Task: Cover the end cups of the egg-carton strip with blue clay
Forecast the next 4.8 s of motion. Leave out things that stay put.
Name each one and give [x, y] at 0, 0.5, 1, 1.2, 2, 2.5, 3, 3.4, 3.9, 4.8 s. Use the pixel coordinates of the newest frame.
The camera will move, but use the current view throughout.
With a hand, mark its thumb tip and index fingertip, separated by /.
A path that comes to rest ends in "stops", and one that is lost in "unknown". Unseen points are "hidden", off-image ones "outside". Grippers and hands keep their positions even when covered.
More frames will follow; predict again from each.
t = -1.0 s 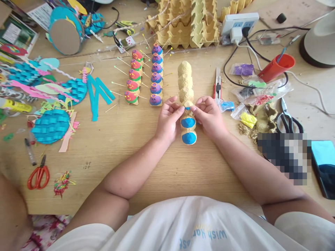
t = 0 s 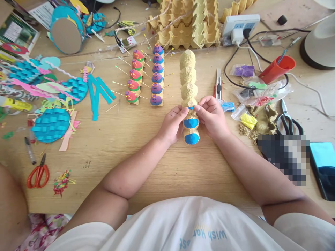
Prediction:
right hand: [193, 105]/[201, 106] [191, 107]/[200, 105] [192, 107]/[197, 103] [192, 108]/[196, 102] [195, 106]/[198, 104] [196, 106]/[197, 104] [197, 103]/[199, 103] [199, 101]/[199, 102] [196, 105]/[197, 101] [195, 106]/[195, 102]

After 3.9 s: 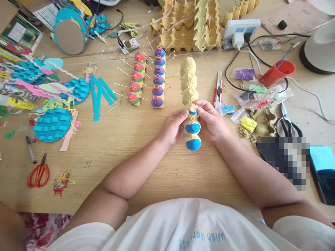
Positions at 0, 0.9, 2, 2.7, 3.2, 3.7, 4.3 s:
left hand: [190, 105]/[190, 112] [184, 103]/[190, 109] [191, 105]/[189, 115] [192, 107]/[188, 118] [191, 109]/[192, 115] [193, 109]/[188, 117] [188, 103]/[189, 116]

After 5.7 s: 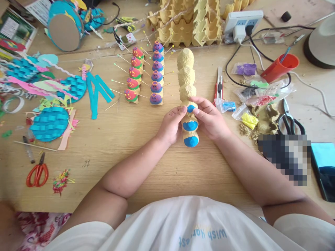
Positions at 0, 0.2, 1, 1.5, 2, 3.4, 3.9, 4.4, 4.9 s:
left hand: [187, 100]/[189, 111] [193, 105]/[189, 112] [192, 104]/[187, 114] [192, 104]/[188, 113] [191, 103]/[186, 113] [189, 101]/[188, 111] [184, 97]/[190, 107] [187, 102]/[190, 110] [188, 100]/[190, 110]

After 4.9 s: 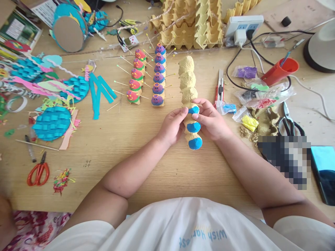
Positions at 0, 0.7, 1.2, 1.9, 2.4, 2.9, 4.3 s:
egg-carton strip with blue clay: [190, 102] [191, 98] [191, 98] [191, 98] [193, 97] [194, 96] [191, 99]
right hand: [191, 116]/[193, 102] [195, 110]/[194, 104] [195, 110]/[194, 105] [196, 108]/[195, 105] [190, 114]/[197, 107] [189, 115]/[198, 108] [191, 114]/[194, 104]

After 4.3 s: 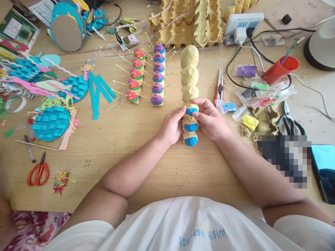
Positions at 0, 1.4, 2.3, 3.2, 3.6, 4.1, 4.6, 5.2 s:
egg-carton strip with blue clay: [191, 98] [188, 92] [191, 97] [192, 96] [194, 96] [197, 98] [193, 109] [190, 110]
left hand: [187, 100]/[188, 110] [185, 98]/[187, 111] [189, 103]/[191, 111] [189, 104]/[187, 112] [185, 104]/[185, 112] [187, 111]/[192, 104] [189, 112]/[190, 107] [182, 109]/[181, 101]
right hand: [191, 113]/[193, 103] [199, 106]/[201, 99] [194, 109]/[199, 101] [195, 105]/[199, 104] [197, 104]/[197, 103] [198, 101]/[198, 102] [194, 107]/[193, 109] [210, 109]/[212, 93]

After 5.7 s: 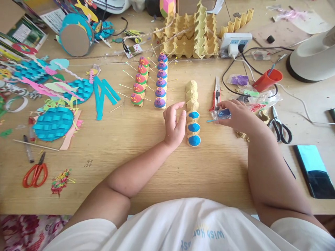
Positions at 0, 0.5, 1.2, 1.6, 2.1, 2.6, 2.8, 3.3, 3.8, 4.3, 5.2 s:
small plastic bag of blue clay: [221, 114] [223, 116] [207, 110] [201, 116] [201, 120] [195, 118] [196, 120] [200, 110] [200, 115] [199, 114] [205, 117]
left hand: [184, 111]/[183, 105] [184, 111]/[184, 105] [194, 116]/[193, 112] [194, 116]/[193, 114] [199, 120]/[196, 117] [194, 117]/[191, 112] [194, 117]/[192, 114] [196, 120]/[194, 119] [191, 117]/[190, 117] [186, 113]/[185, 114] [196, 121]/[196, 114]
right hand: [214, 119]/[214, 107] [217, 121]/[215, 110] [199, 111]/[196, 111] [195, 118]/[192, 116] [198, 120]/[191, 116] [198, 120]/[189, 104] [196, 123]/[186, 106] [190, 126]/[197, 123] [192, 128]/[196, 124] [198, 118]/[195, 113] [202, 117]/[204, 116]

